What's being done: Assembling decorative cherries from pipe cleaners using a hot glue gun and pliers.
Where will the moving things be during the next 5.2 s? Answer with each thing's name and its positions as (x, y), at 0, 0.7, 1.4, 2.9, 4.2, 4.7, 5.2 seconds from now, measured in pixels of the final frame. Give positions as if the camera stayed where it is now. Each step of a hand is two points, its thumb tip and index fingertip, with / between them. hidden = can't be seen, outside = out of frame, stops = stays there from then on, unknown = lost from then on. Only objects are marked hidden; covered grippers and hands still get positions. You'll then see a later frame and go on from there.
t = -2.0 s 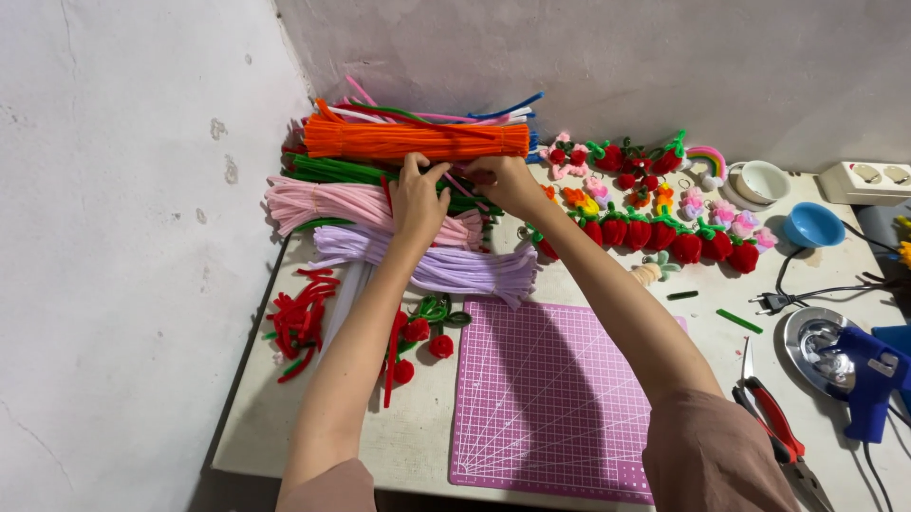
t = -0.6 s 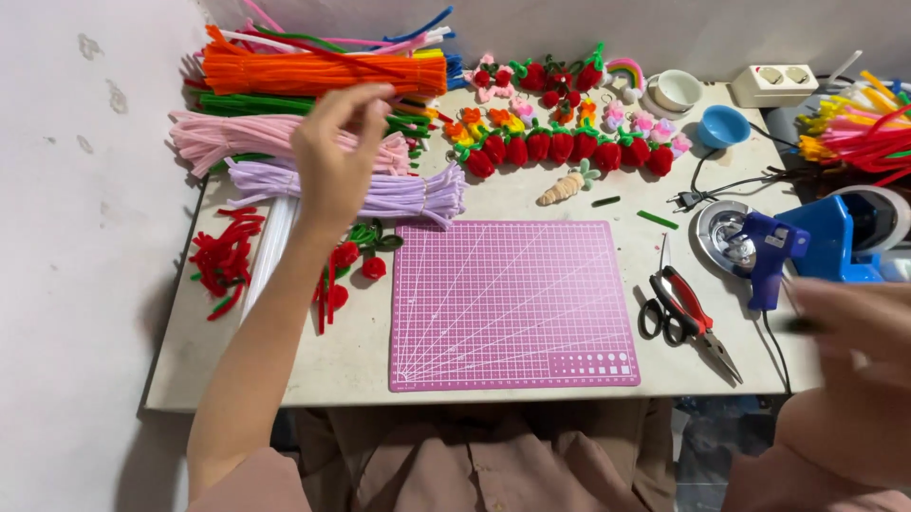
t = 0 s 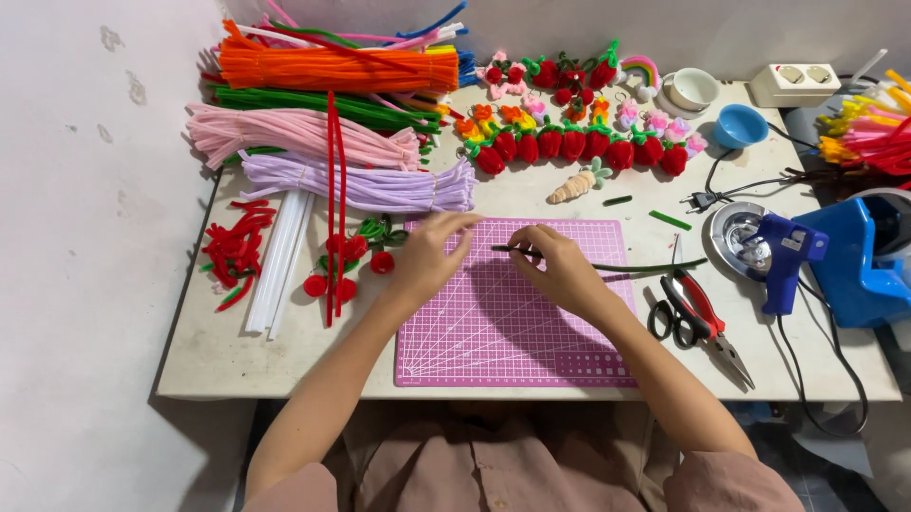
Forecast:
dark green pipe cleaner: (605, 267) (463, 177) (284, 184) (291, 201) stops
red pipe cleaner: (342, 203) (342, 203) (342, 203) (286, 184) (287, 184) (318, 186) (293, 174)
red pipe cleaner: (330, 209) (330, 209) (330, 209) (283, 204) (294, 207) (316, 204) (297, 198)
cherry pair with bright green leaves: hidden hidden hidden (384, 213) (415, 270) (418, 267) (419, 283)
cherry pair with bright green leaves: hidden hidden hidden (329, 277) (317, 232) (337, 209) (336, 208)
cherry pair with dark green leaves: (374, 249) (374, 249) (374, 249) (374, 249) (381, 222) (387, 218) (387, 218)
left hand: (467, 231)/(475, 219) (279, 187)/(273, 173) (352, 191)/(326, 187) (324, 247)/(314, 234) (332, 252)/(301, 241) (347, 240)/(331, 209) (323, 217)/(320, 204)
right hand: (512, 256)/(507, 244) (488, 278)/(480, 271) (401, 391)/(367, 364) (403, 242)/(404, 217) (411, 236)/(406, 233) (408, 271)/(430, 240) (433, 313)/(426, 284)

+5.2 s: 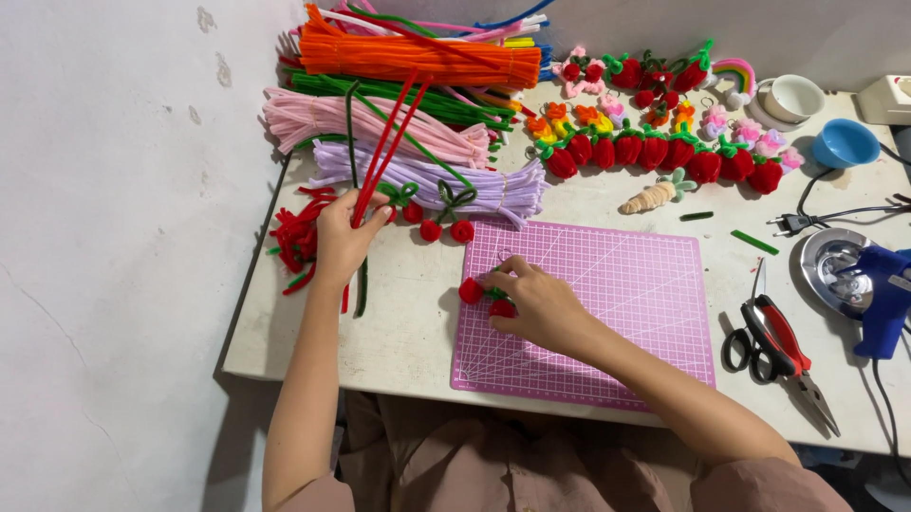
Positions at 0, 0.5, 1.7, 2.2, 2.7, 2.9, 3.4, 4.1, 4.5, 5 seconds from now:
red pipe cleaner: (373, 174) (368, 166) (750, 245) (668, 209) (814, 206) (776, 202) (723, 207) (711, 234) (698, 197) (693, 181)
red pipe cleaner: (370, 196) (371, 185) (399, 240) (420, 249) stops
cherry pair with bright green leaves: (487, 294) (415, 233) (429, 238) stops
left hand: (389, 214)/(387, 201) (382, 196)/(387, 191) (423, 236)/(401, 219) (583, 210)/(591, 203) (722, 167)/(724, 171) (726, 181)/(745, 188) (728, 206)/(734, 192) (724, 226)/(729, 221) (690, 189)/(701, 182) (687, 174)/(708, 172)
right hand: (494, 323)/(487, 291) (429, 250)/(419, 254) (767, 262)/(739, 241) (669, 208)/(662, 199) (726, 173)/(727, 164) (739, 200)/(735, 190) (708, 213)/(702, 201) (713, 238)/(697, 220) (685, 207)/(675, 197) (693, 191)/(682, 192)

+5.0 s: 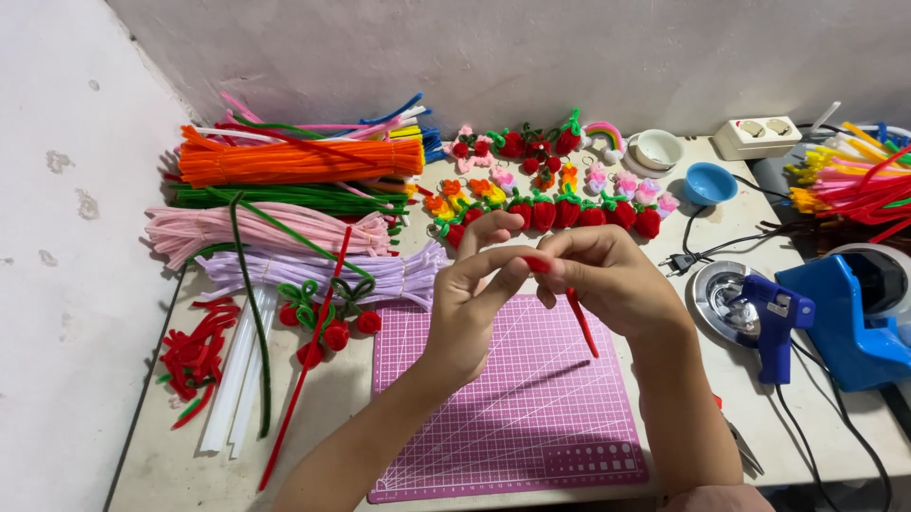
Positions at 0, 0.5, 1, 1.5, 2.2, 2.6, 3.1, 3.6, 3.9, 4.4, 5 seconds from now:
red pipe cleaner: (539, 265) (540, 252) (528, 261) (521, 269) (514, 273) (524, 268) (528, 279) (535, 272) (533, 280) (541, 293) (541, 289)
left hand: (524, 263)/(546, 258) (545, 272)/(527, 242) (534, 260)/(522, 246) (514, 263)/(514, 249) (506, 257)/(511, 250) (523, 270)/(517, 261) (512, 273)/(516, 271) (533, 277)/(542, 265) (534, 264)/(522, 264) (531, 283)/(540, 283) (531, 282)/(542, 279)
right hand: (545, 271)/(537, 273) (551, 249)/(535, 260) (537, 271)/(529, 263) (525, 291)/(519, 281) (520, 293)/(511, 288) (531, 273)/(521, 270) (532, 289)/(530, 271) (542, 280)/(527, 277) (541, 292)/(524, 276) (544, 297)/(526, 277) (548, 296)/(529, 275)

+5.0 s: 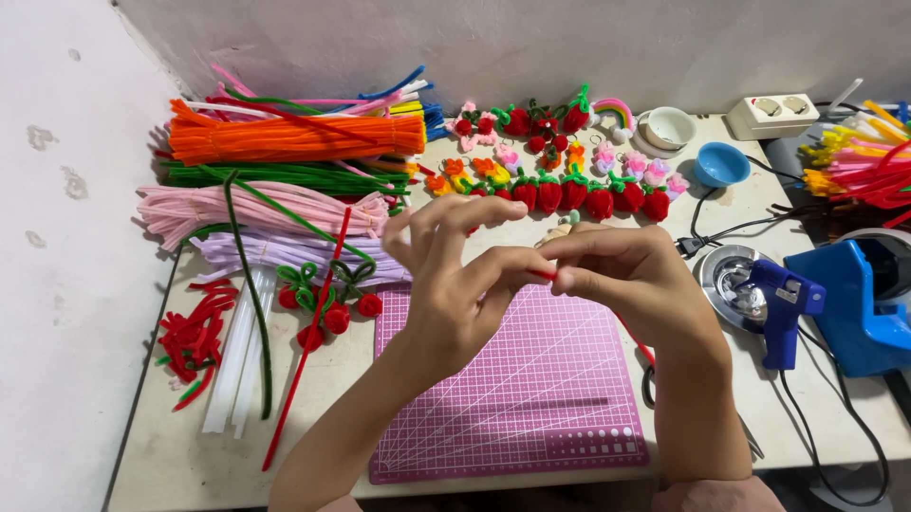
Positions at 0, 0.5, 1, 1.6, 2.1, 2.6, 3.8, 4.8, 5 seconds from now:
red pipe cleaner: (545, 274) (544, 276) (553, 275) (554, 283) (552, 296) (545, 286) (536, 271) (526, 250) (526, 248)
left hand: (535, 267)/(547, 264) (542, 264)/(546, 250) (548, 272)/(559, 258) (560, 290)/(559, 278) (554, 285)/(561, 281) (552, 278)/(554, 272) (544, 283)/(543, 265) (530, 252)/(528, 242) (534, 254)/(535, 242)
right hand: (553, 281)/(533, 259) (547, 275)/(528, 267) (558, 281)/(543, 272) (563, 295)/(545, 285) (563, 308)/(531, 283) (551, 289)/(536, 282) (549, 273)/(531, 278) (545, 252)/(512, 265) (545, 253)/(520, 269)

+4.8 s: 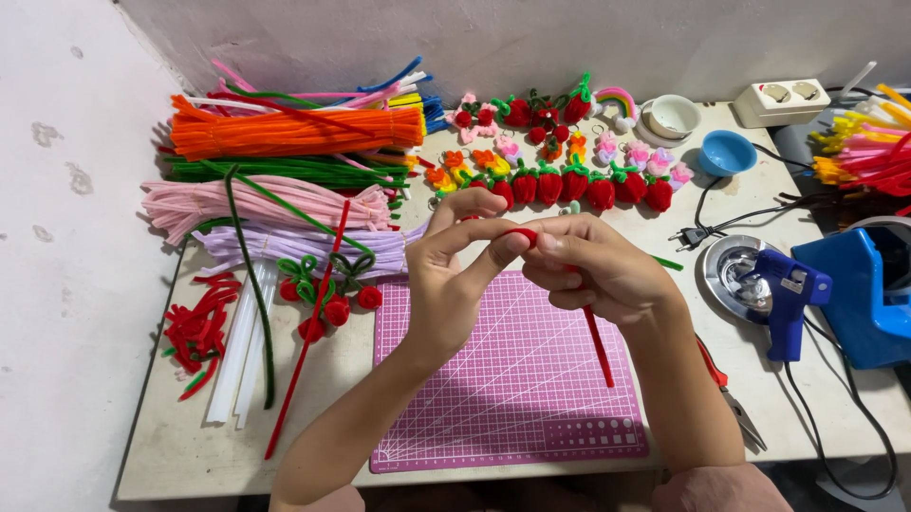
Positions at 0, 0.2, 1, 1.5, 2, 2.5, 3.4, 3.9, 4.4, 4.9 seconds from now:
red pipe cleaner: (524, 238) (524, 236) (521, 242) (521, 250) (509, 228) (534, 246) (541, 260) (541, 260) (544, 293) (532, 296)
left hand: (526, 239)/(524, 229) (530, 241)/(531, 229) (512, 232)/(527, 230) (516, 249)/(524, 237) (495, 224)/(503, 215) (521, 240)/(529, 229) (525, 248)/(546, 262) (520, 257)/(530, 258) (526, 287)/(541, 295) (530, 291)/(533, 300)
right hand: (543, 240)/(510, 254) (543, 241)/(519, 258) (532, 245)/(508, 259) (530, 253)/(512, 261) (558, 256)/(551, 235) (539, 254)/(532, 243) (543, 266)/(543, 265) (572, 260)/(553, 264) (560, 301)/(551, 304) (561, 296)/(558, 283)

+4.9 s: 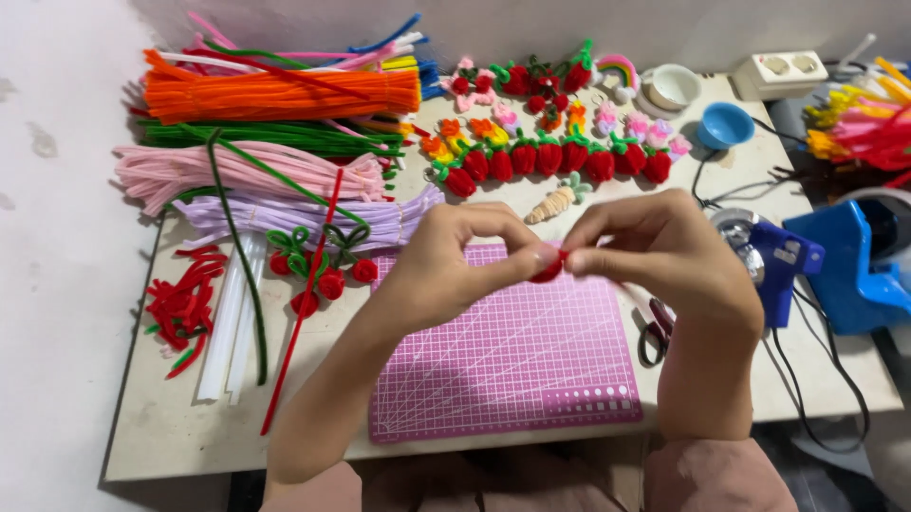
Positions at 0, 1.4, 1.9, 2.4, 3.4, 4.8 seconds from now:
red pipe cleaner: (549, 265) (535, 255) (557, 306) (522, 242) (531, 268) (576, 342)
black-handled scissors: (652, 333) (700, 362) (585, 338) (699, 288) hidden (759, 405)
short red pipe cleaner piece: hidden hidden hidden (499, 303) (618, 236) (610, 242)
left hand: (552, 258)/(551, 268) (533, 252)/(530, 260) (562, 306)/(541, 315) (524, 238)/(514, 249) (530, 271)/(524, 272) (568, 327)/(568, 331)
right hand: (578, 265)/(574, 252) (671, 408)/(650, 392) (621, 426)/(547, 388) (669, 307)/(685, 315) (623, 246)/(624, 225) (585, 358)/(585, 354)

